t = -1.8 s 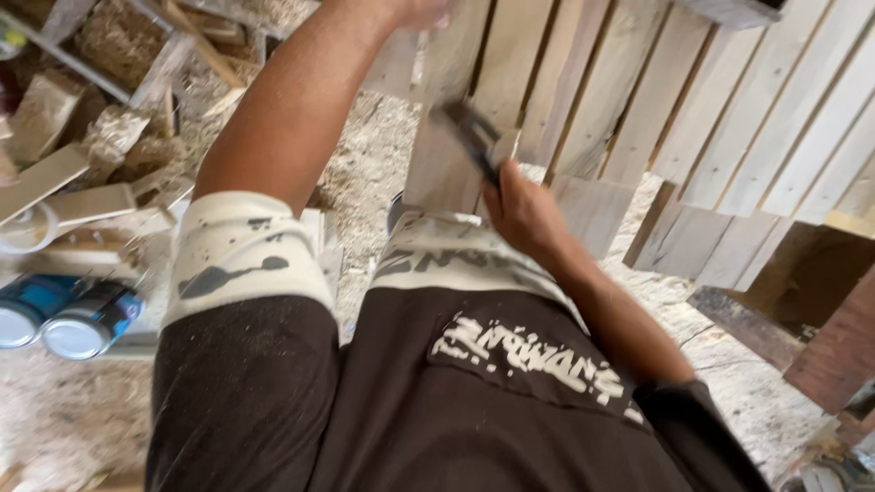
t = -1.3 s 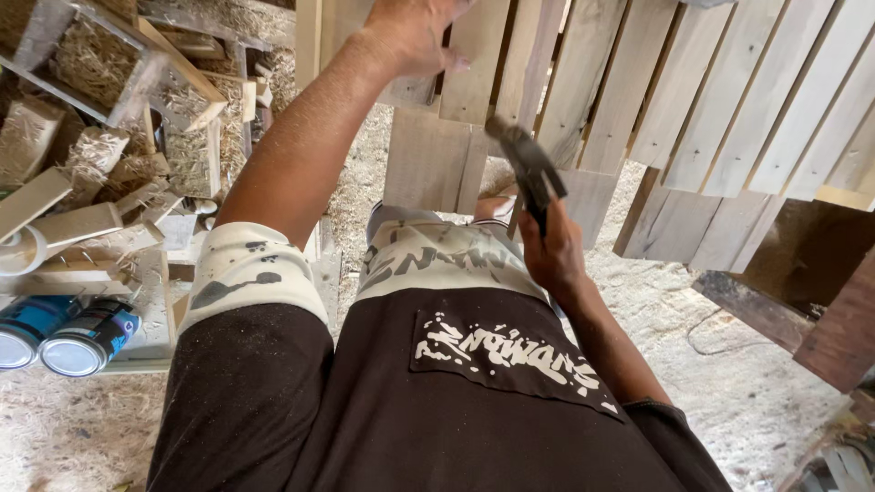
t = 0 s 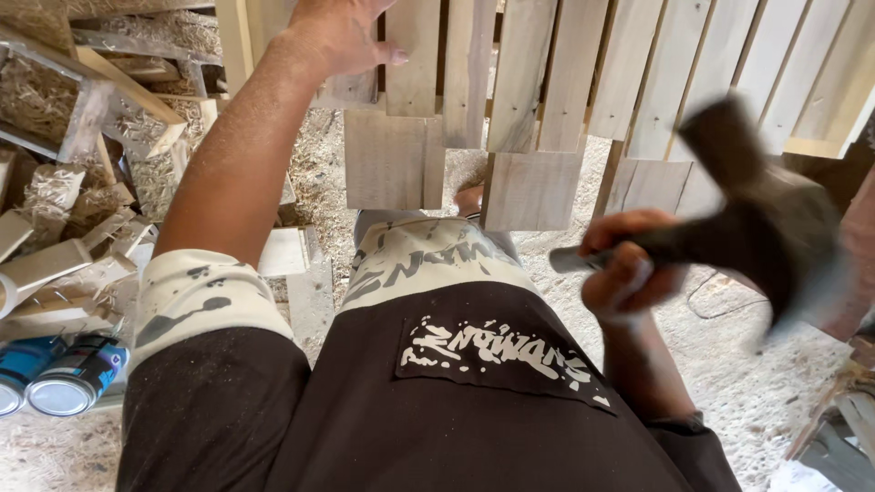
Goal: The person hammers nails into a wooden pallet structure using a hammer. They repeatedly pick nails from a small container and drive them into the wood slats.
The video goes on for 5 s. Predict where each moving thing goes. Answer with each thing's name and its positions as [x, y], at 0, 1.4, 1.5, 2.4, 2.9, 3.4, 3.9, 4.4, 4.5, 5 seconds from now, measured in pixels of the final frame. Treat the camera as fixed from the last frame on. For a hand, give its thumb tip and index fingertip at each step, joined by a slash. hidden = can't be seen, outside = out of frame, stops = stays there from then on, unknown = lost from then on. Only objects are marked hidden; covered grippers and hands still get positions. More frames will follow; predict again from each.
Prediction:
claw hammer with black handle: [697, 239] [640, 247] [646, 262] [823, 204] outside outside outside outside outside outside
left hand: [407, 59]/outside [635, 178]/[634, 133] [675, 186]/[679, 138] [728, 135]/[733, 88] [725, 114]/[718, 80] outside outside outside/[590, 4] outside outside
right hand: [633, 249]/[619, 225] [637, 256]/[651, 255] [646, 277]/[657, 275] [756, 257]/[753, 269] outside outside outside outside outside outside

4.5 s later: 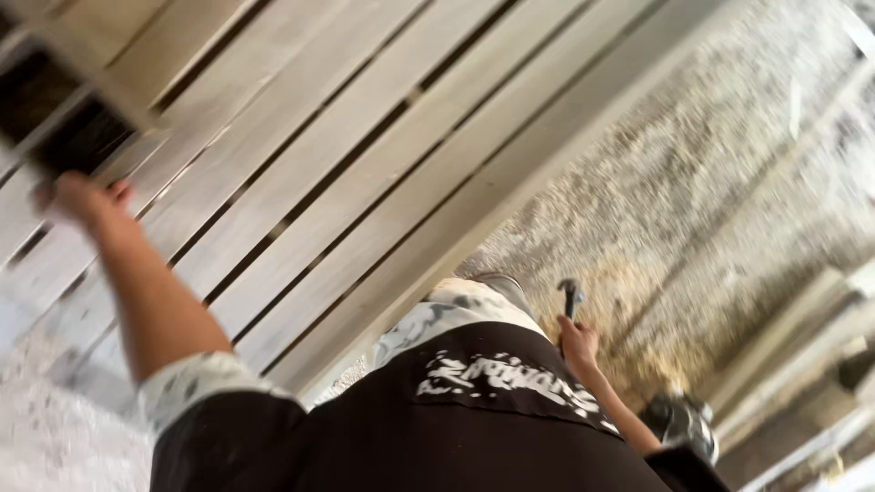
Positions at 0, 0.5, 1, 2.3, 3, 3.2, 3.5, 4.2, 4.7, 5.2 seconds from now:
claw hammer with black handle: [569, 309] [607, 249] [691, 189] [706, 122] [676, 149] [668, 135] stops
three-compartment wooden nail box: [57, 96] [217, 26] [345, 14] outside stops
left hand: [58, 168]/[34, 162] [206, 125]/[203, 113] [315, 97]/[308, 84] outside/[358, 13] outside/[376, 9] [379, 4]/[377, 10] [394, 5]/[400, 18] [399, 13]/[397, 23] outside outside
right hand: [560, 313]/[559, 332] [600, 244]/[599, 258] [683, 184]/[682, 195] [694, 129]/[696, 143] [674, 155]/[673, 172] [668, 138]/[668, 155] stops

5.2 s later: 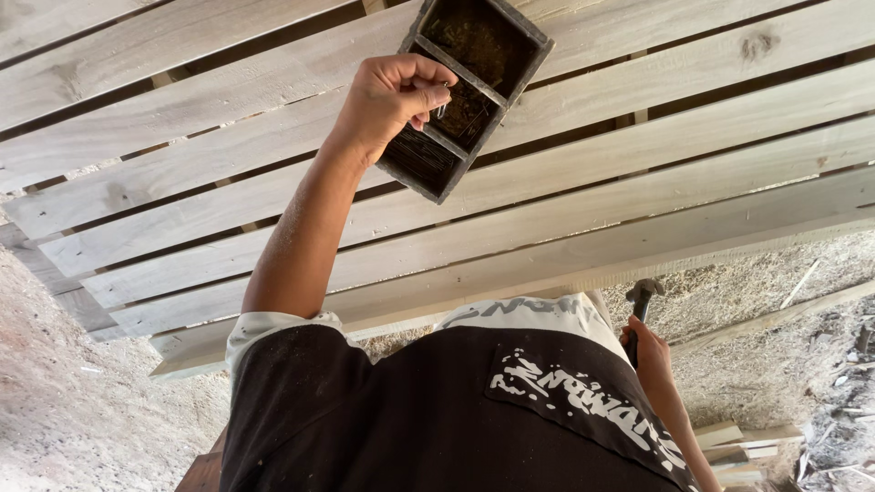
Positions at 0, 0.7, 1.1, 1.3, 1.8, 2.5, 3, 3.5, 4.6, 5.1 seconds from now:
small bunch of nails: [442, 104] [421, 99] [422, 80] [423, 76] [406, 69] [407, 74] hidden hidden [382, 89] hidden
left hand: [446, 90]/[451, 84] [418, 75]/[441, 74] [429, 77]/[450, 68] [431, 74]/[453, 67] [407, 39]/[432, 40] [409, 50]/[434, 44] [416, 51]/[445, 66] [436, 100]/[439, 106] [385, 71]/[398, 80] [409, 102]/[402, 119]

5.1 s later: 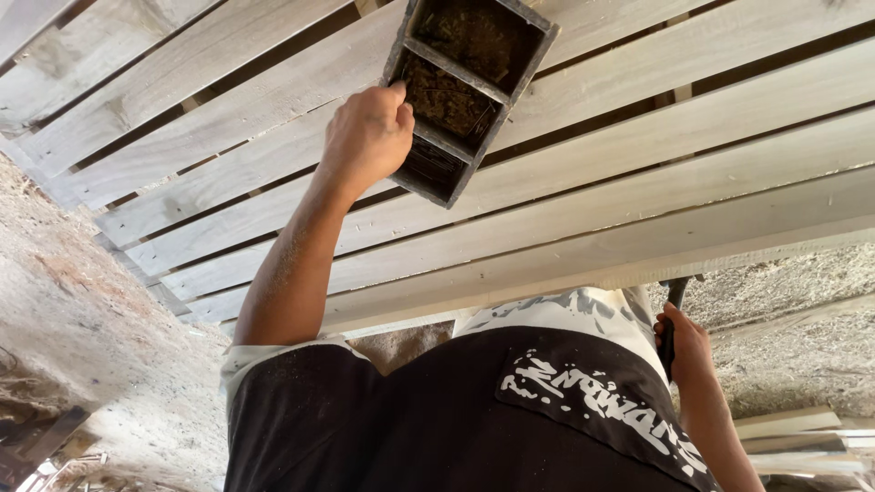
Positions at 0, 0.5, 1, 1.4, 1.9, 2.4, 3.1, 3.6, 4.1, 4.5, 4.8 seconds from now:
claw hammer with black handle: [673, 307] [675, 299] [687, 296] [686, 302] [689, 302] [762, 292] outside outside outside outside [860, 289]
three-compartment wooden nail box: [459, 96] [459, 96] [450, 83] [453, 80] [429, 75] [493, 90] [473, 197] stops
left hand: [407, 105]/[402, 123] [389, 91]/[397, 89] [410, 83]/[406, 89] [418, 60]/[418, 75] [407, 90]/[401, 90] [484, 207]/[483, 199] [645, 247]/[639, 234] [697, 200]/[701, 196] [700, 184]/[705, 181] [700, 188]/[706, 186] [696, 189]/[709, 188]
right hand: [668, 305]/[660, 317] [671, 297]/[665, 310] [681, 295]/[676, 308] [682, 304]/[676, 315] [680, 309]/[664, 316] [744, 296]/[733, 306] outside outside [867, 335]/[860, 338] outside [849, 295]/[840, 306]

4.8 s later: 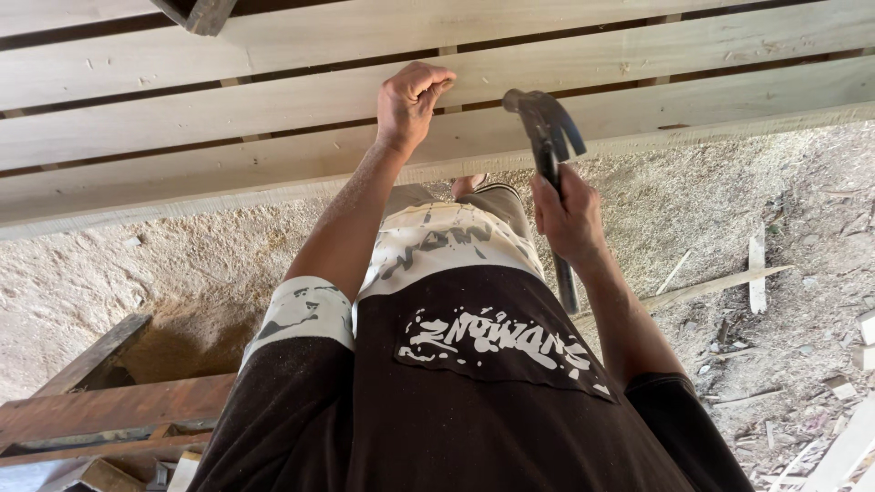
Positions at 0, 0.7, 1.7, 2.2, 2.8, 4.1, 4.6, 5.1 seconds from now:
claw hammer with black handle: [550, 175] [527, 164] [510, 148] [545, 154] [508, 112] [554, 130] [548, 119] [522, 82]
left hand: [443, 79]/[450, 75] [442, 75]/[449, 73] [448, 79]/[454, 77] [408, 95]/[418, 74] [461, 121]/[474, 97] [438, 4]/[442, 6] stops
right hand: [542, 180]/[539, 195] [519, 173]/[519, 180] [498, 163]/[510, 140] [521, 168]/[535, 154] [474, 137]/[489, 108] [520, 147]/[538, 144] [513, 142]/[533, 135] [514, 93]/[514, 89]

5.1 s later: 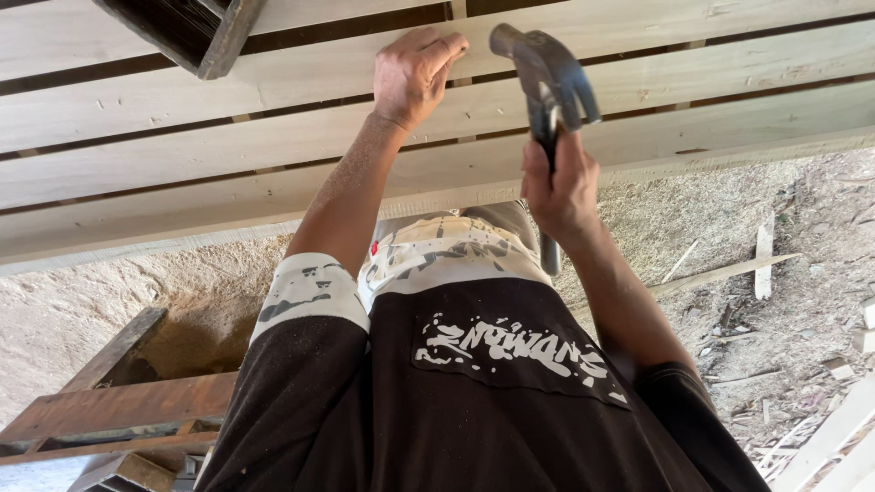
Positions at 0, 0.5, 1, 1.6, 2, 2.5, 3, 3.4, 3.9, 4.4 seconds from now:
claw hammer with black handle: [544, 130] [527, 118] [515, 117] [512, 112] [507, 125] [555, 100] [539, 90] [544, 73] [600, 54] [589, 64]
left hand: [459, 47]/[463, 48] [459, 51]/[461, 48] [456, 50]/[461, 52] [422, 69]/[424, 71] [424, 55]/[424, 59] [457, 88]/[465, 67] [460, 76]/[469, 59] [498, 112]/[499, 101] outside outside
right hand: [536, 140]/[536, 135] [512, 134]/[525, 109] [505, 120]/[518, 114] [498, 114]/[516, 112] [495, 131]/[506, 119] [517, 120]/[538, 95] [504, 107]/[525, 84] [513, 98]/[531, 74] [554, 71]/[583, 70] [544, 86]/[573, 81]

